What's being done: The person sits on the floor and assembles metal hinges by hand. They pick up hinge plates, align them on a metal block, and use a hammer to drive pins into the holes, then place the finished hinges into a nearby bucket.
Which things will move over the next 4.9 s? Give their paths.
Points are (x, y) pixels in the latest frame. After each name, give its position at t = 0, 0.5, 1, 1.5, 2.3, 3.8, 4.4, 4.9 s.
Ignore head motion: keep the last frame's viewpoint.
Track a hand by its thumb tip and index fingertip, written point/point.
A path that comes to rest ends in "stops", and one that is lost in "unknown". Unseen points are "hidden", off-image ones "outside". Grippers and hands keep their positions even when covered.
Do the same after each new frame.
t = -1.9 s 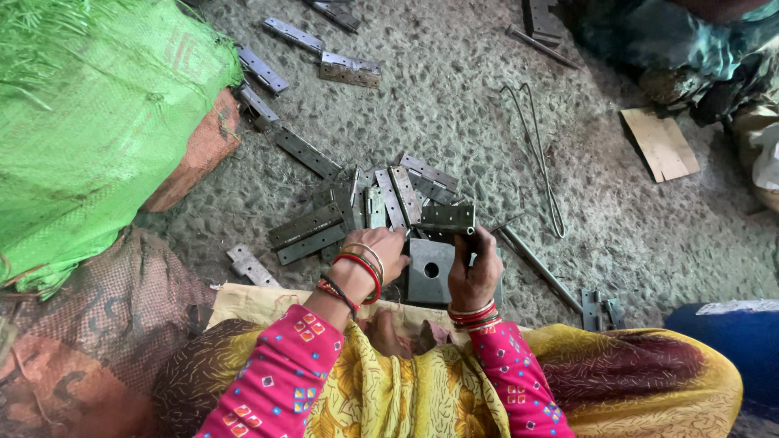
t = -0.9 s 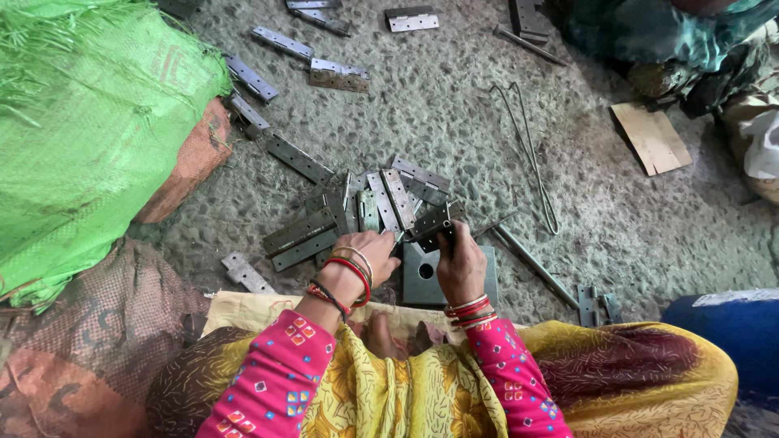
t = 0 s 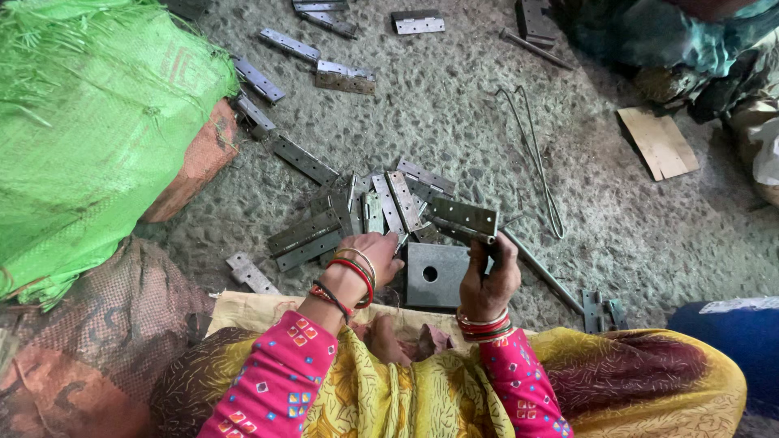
dark steel hinge: (463, 220) (434, 234) (427, 237) (425, 234) (428, 229) outside hidden hidden
left hand: (400, 263)/(386, 250) (400, 264)/(387, 252) (400, 266)/(387, 253) (402, 265)/(390, 250) (403, 265)/(389, 251) (354, 255)/(349, 238) (376, 214)/(360, 199) (372, 199)/(353, 190)
right hand: (472, 240)/(483, 231) (449, 243)/(457, 232) (440, 243)/(449, 231) (438, 241)/(446, 229) (439, 239)/(448, 223) outside (422, 234)/(422, 233) (361, 236)/(381, 226)

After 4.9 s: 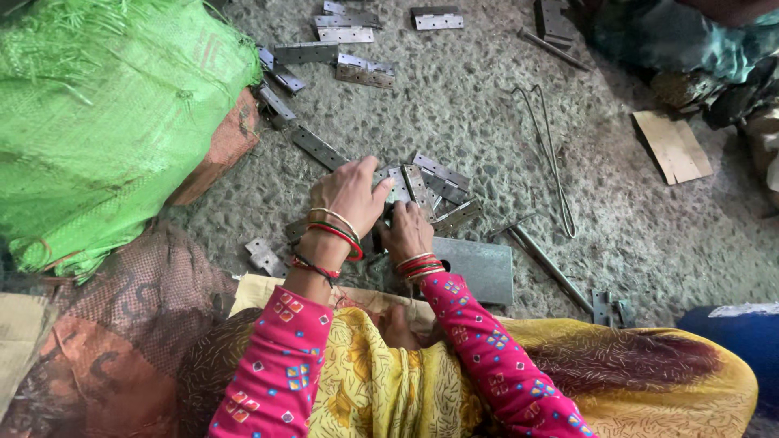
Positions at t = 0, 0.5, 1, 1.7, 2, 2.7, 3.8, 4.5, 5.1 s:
dark steel hinge: (298, 229) (298, 229) (398, 219) (454, 246) (454, 244) (500, 237) hidden hidden hidden
left hand: (390, 183)/(371, 173) (389, 186)/(369, 176) (391, 187)/(372, 179) (396, 203)/(379, 192) (396, 205)/(380, 194) (395, 214)/(383, 198) (347, 230)/(340, 211) (372, 158)/(360, 151) (373, 172)/(359, 161)
right hand: (376, 223)/(396, 214) (325, 244)/(325, 222) (414, 227)/(418, 221) (456, 236)/(469, 225) (462, 237)/(476, 228) (457, 238)/(469, 238) (679, 237)/(672, 218) (346, 243)/(355, 226) (365, 228)/(369, 226)

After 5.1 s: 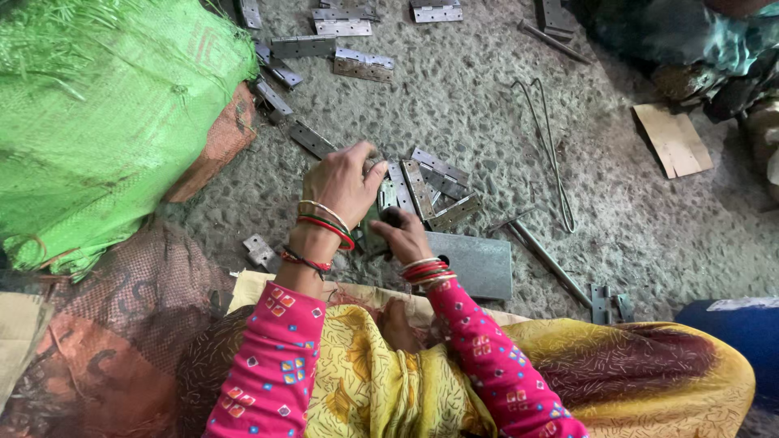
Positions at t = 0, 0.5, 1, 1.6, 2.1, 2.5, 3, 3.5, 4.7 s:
grey steel hinge: (376, 234) (444, 243) (438, 229) (432, 241) (438, 237) (435, 240) (473, 223) outside hidden
left hand: (384, 165)/(371, 153) (394, 174)/(383, 162) (399, 188)/(383, 178) (402, 198)/(386, 188) (402, 207)/(390, 190) (402, 212)/(390, 192) (374, 217)/(367, 200) (347, 214)/(341, 193) (397, 211)/(381, 197)
right hand: (373, 221)/(377, 220) (434, 249)/(439, 243) (435, 248)/(436, 241) (447, 242)/(442, 245) (441, 248)/(441, 247) (437, 252)/(437, 250) (480, 232)/(477, 232) outside (418, 202)/(431, 196)

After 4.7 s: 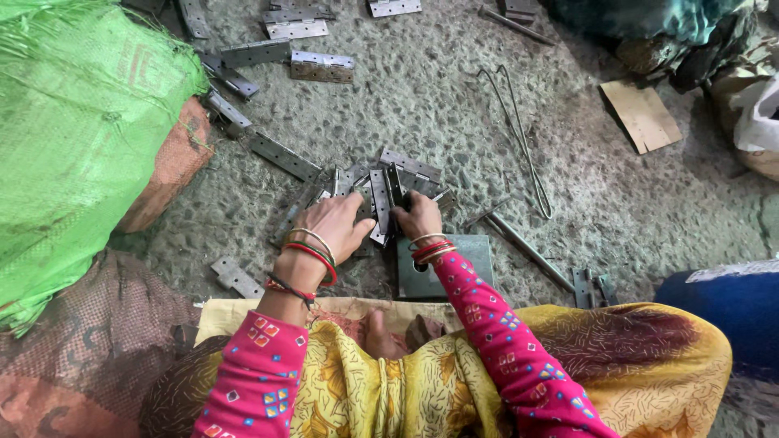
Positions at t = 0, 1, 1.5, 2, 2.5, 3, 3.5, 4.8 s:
silver and brown steel hinge: (389, 195) (435, 232) (407, 258) (431, 245) outside hidden hidden hidden
shiny silver hinge: (381, 231) (381, 231) (381, 231) (381, 231) (381, 231) (381, 231) (387, 216) (411, 234)
left hand: (371, 223)/(354, 209) (371, 229)/(354, 216) (375, 230)/(358, 218) (364, 235)/(353, 216) (325, 237)/(319, 217) (354, 233)/(346, 216) (358, 220)/(342, 206) (361, 230)/(346, 216)
right hand: (394, 208)/(406, 200) (434, 228)/(448, 206) (413, 247)/(418, 238) (444, 234)/(447, 229) outside (551, 214)/(543, 211) (393, 232)/(383, 213) (405, 248)/(408, 238)

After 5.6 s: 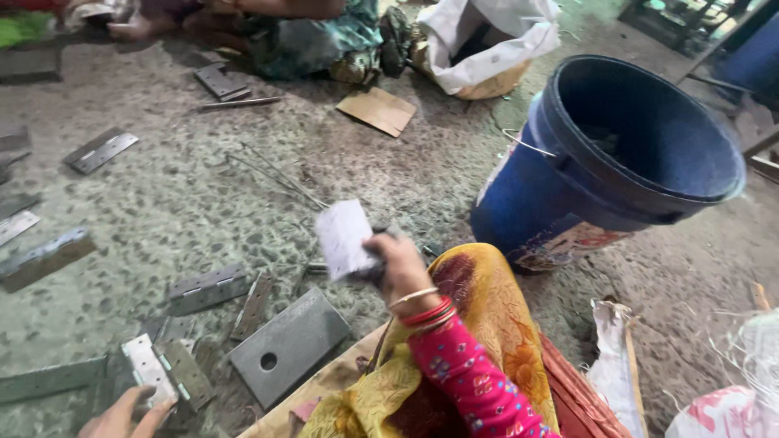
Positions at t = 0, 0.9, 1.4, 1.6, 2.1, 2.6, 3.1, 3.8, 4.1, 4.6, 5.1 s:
brownish steel hinge: (252, 305) (252, 305) (255, 313) (257, 317) (251, 310) (253, 343) (251, 339) (252, 331) (261, 322) (326, 253) hidden
left hand: (175, 394)/(157, 378) (185, 388)/(163, 383) (196, 380)/(175, 376) (197, 380)/(177, 376) (197, 382)/(178, 373) (204, 378)/(182, 371) (202, 379)/(180, 374) (201, 375)/(177, 370) (203, 375)/(181, 371) (188, 395)/(173, 377) unknown
right hand: (369, 239)/(363, 231) (277, 285)/(276, 273) (274, 304)/(259, 291) (279, 314)/(266, 294) (272, 302)/(263, 299) (278, 347)/(259, 324) (270, 336)/(265, 331) (256, 340)/(262, 328) (261, 330)/(267, 319) (339, 250)/(334, 239) (387, 216)/(379, 209)

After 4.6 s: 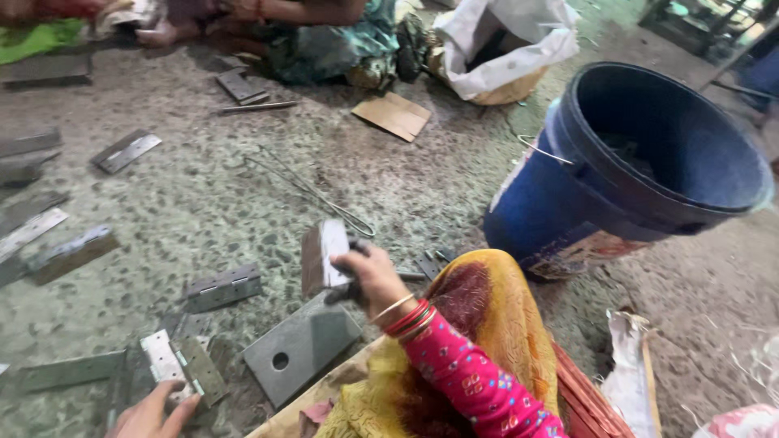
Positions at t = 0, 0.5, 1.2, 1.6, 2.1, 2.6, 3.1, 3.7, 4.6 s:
greenish steel hinge: (203, 370) (203, 370) (191, 361) (193, 361) (197, 323) (239, 360) (219, 348) (217, 358) (222, 334)
right hand: (339, 254)/(334, 242) (386, 219)/(378, 212) (192, 391)/(201, 359) (198, 383)/(208, 344) (214, 349)/(208, 330) (258, 376)/(257, 359) (245, 367)/(229, 354) (241, 368)/(233, 359) (245, 360)/(239, 352)

